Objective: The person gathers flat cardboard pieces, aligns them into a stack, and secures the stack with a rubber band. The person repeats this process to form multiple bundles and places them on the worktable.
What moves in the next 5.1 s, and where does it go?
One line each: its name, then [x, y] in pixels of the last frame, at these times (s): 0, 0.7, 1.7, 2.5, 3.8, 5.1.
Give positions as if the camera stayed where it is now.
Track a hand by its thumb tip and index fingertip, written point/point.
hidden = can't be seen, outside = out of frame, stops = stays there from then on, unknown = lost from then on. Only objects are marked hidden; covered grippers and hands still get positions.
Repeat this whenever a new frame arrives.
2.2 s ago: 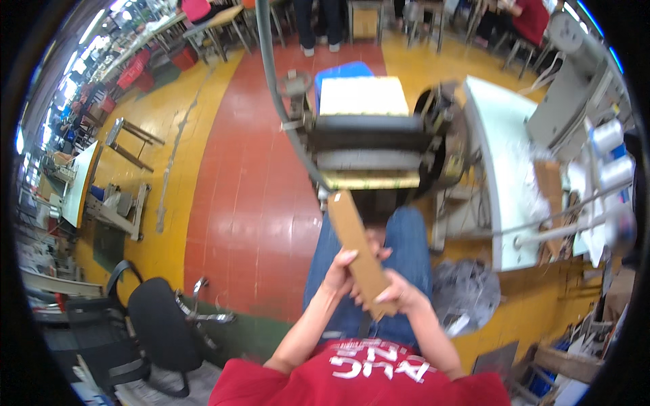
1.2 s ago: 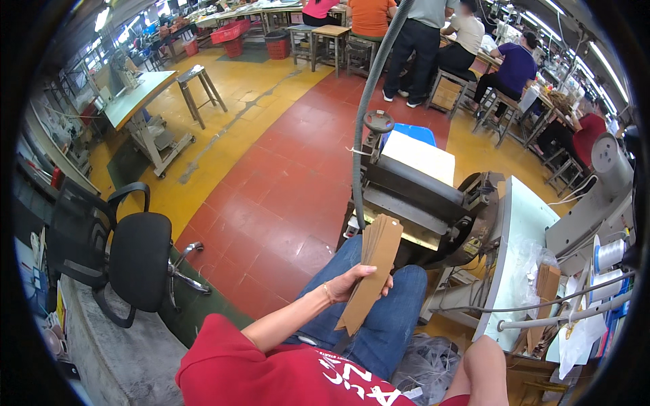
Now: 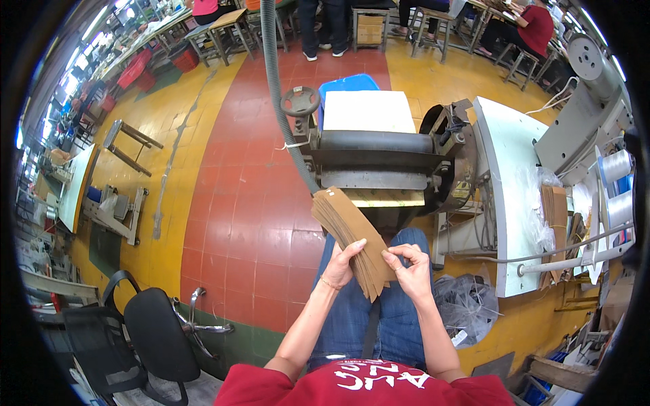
stack of brown cardboard strips: [353, 240] [343, 249] [331, 252] [332, 248] [331, 250] [337, 251]
brown cardboard strip: hidden [389, 185] [392, 103] stops
brown cardboard strip: hidden hidden [388, 201] [382, 118] hidden hidden
left hand: [361, 240]/[365, 228] [347, 250]/[353, 239] [330, 252]/[336, 241] [333, 244]/[337, 236] [335, 250]/[337, 239] [348, 254]/[347, 241]
right hand: [386, 255]/[390, 252] [394, 209]/[409, 211] [396, 204]/[396, 205] [389, 219]/[384, 227] [400, 199]/[409, 198] [364, 246]/[370, 233]

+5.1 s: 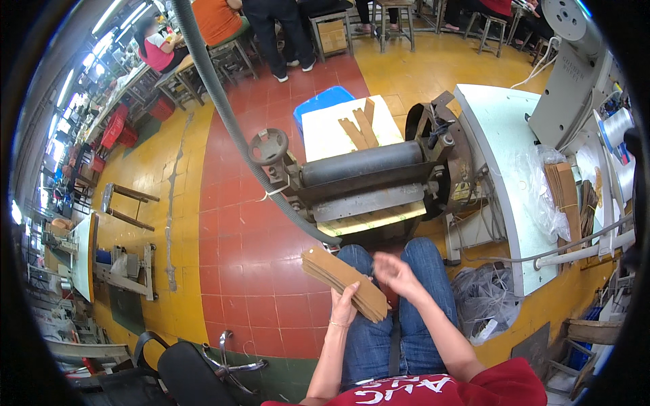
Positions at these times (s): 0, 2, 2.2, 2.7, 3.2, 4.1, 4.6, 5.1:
stack of brown cardboard strips: [345, 283] [341, 287] [344, 278] [337, 286] [339, 282] [337, 285] [331, 282] [338, 289]
brown cardboard strip: hidden [380, 198] [360, 136] hidden hidden hidden hidden hidden
brown cardboard strip: hidden hidden hidden [381, 213] [355, 136] hidden hidden hidden
brown cardboard strip: hidden hidden hidden hidden [367, 245] [366, 123] hidden hidden
brown cardboard strip: hidden hidden hidden hidden hidden hidden [368, 227] [379, 203]
left hand: [357, 284]/[353, 270] [348, 283]/[346, 273] [352, 277]/[346, 268] [339, 283]/[344, 275] [346, 275]/[349, 270] [335, 283]/[347, 271] [339, 273]/[342, 266] [333, 282]/[348, 273]
right hand: [372, 271]/[376, 254] [376, 243]/[387, 232] [375, 285]/[379, 279] [393, 213]/[400, 210] [384, 271]/[384, 274] [386, 215]/[402, 216] [383, 246]/[383, 248] [402, 219]/[411, 225]

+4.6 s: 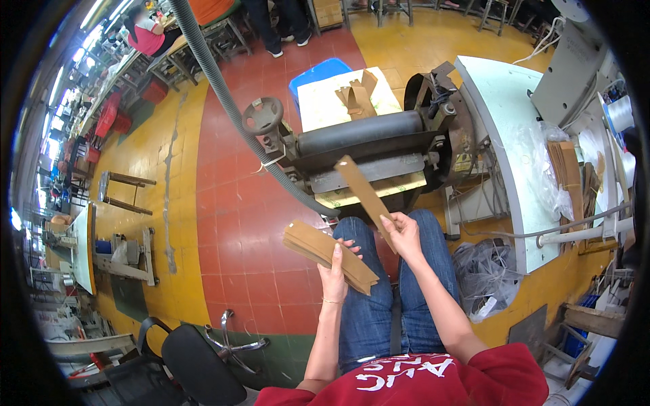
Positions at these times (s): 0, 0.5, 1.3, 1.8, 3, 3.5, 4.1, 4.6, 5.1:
stack of brown cardboard strips: [330, 256] [337, 262] [327, 262] [344, 256] [344, 257] [322, 250] [321, 264] [330, 258] [323, 263]
brown cardboard strip: [367, 199] [378, 174] hidden hidden hidden hidden hidden hidden hidden
brown cardboard strip: hidden hidden hidden hidden hidden [333, 229] [381, 200] hidden hidden
brown cardboard strip: hidden hidden hidden hidden hidden hidden hidden [349, 244] [382, 202]
left hand: [338, 246]/[341, 239] [332, 255]/[347, 246] [330, 251]/[337, 243] [345, 257]/[362, 243] [346, 254]/[356, 245] [334, 243]/[329, 231] [314, 257]/[321, 246] [342, 252]/[346, 243] [325, 257]/[338, 245]
right hand: [383, 218]/[383, 220] [401, 191]/[410, 197] [395, 224]/[390, 226] [395, 221]/[391, 219] [391, 189]/[399, 187] [368, 247]/[369, 241] [392, 210]/[390, 210] [377, 270]/[377, 266] [388, 214]/[386, 219]

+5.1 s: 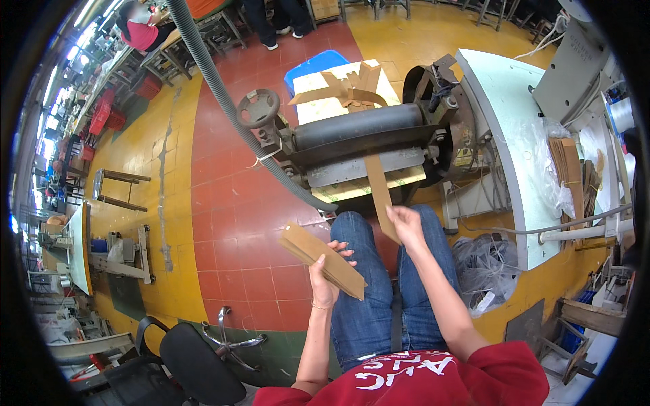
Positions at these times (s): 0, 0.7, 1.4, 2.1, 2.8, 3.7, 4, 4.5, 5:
stack of brown cardboard strips: [322, 260] [328, 252] [329, 248] [333, 248] [329, 254] [333, 248] [326, 251] [323, 256] [336, 240]
brown cardboard strip: hidden hidden [345, 233] [376, 167] hidden hidden hidden hidden hidden
brown cardboard strip: hidden hidden hidden hidden hidden [347, 223] [369, 195] [382, 184] hidden
left hand: [324, 253]/[337, 242] [330, 239]/[339, 231] [348, 241]/[350, 237] [341, 243]/[349, 235] [329, 242]/[343, 235] [353, 241]/[349, 236] [333, 240]/[340, 235] [331, 244]/[339, 238] [351, 242]/[356, 233]
right hand: [387, 208]/[385, 213] [388, 219]/[385, 224] [371, 267]/[372, 258] [388, 180]/[397, 179] [389, 205]/[385, 209] [364, 256]/[366, 248] [387, 220]/[388, 213] [388, 186]/[384, 183] [377, 263]/[375, 252]

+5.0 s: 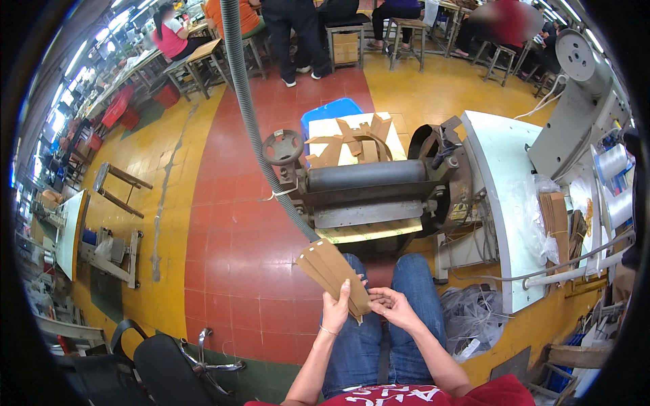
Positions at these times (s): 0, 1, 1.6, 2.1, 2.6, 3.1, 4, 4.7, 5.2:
stack of brown cardboard strips: [334, 278] [337, 290] [318, 296] [326, 302] hidden hidden hidden hidden hidden
brown cardboard strip: hidden hidden [369, 231] [379, 214] hidden hidden hidden hidden hidden
brown cardboard strip: hidden hidden hidden hidden [384, 244] [384, 222] hidden hidden hidden
left hand: [348, 281]/[353, 274] [346, 288]/[350, 275] [313, 285]/[326, 273] [307, 297]/[338, 279] [355, 295]/[355, 275] [364, 294]/[360, 288] [363, 295]/[361, 290] [351, 293]/[351, 290] [350, 292]/[350, 289]
right hand: [370, 304]/[369, 293] [388, 238]/[394, 243] [380, 258]/[379, 258] [385, 223]/[392, 221] [386, 262]/[385, 267] [392, 225]/[387, 230] [375, 140]/[384, 123] [323, 151]/[323, 134] [388, 124]/[369, 150]

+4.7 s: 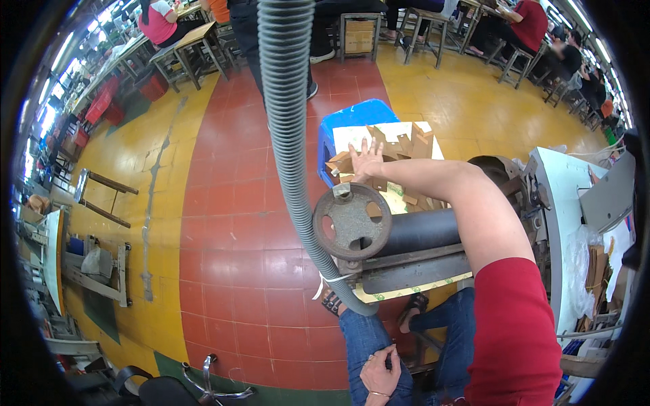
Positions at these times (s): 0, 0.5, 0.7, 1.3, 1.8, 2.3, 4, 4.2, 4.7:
loose bunch of brown cardboard strips: [391, 160] [397, 166] [392, 166] [390, 165] [392, 164] [394, 168] [381, 164] [381, 164] [418, 135]
right hand: [350, 168]/[349, 144] [429, 137]/[401, 165] [405, 148]/[379, 173] [356, 187]/[376, 152] [381, 185]/[391, 154] [372, 178]/[393, 149] [379, 186]/[404, 145] [380, 180]/[408, 147] [409, 130]/[412, 120]

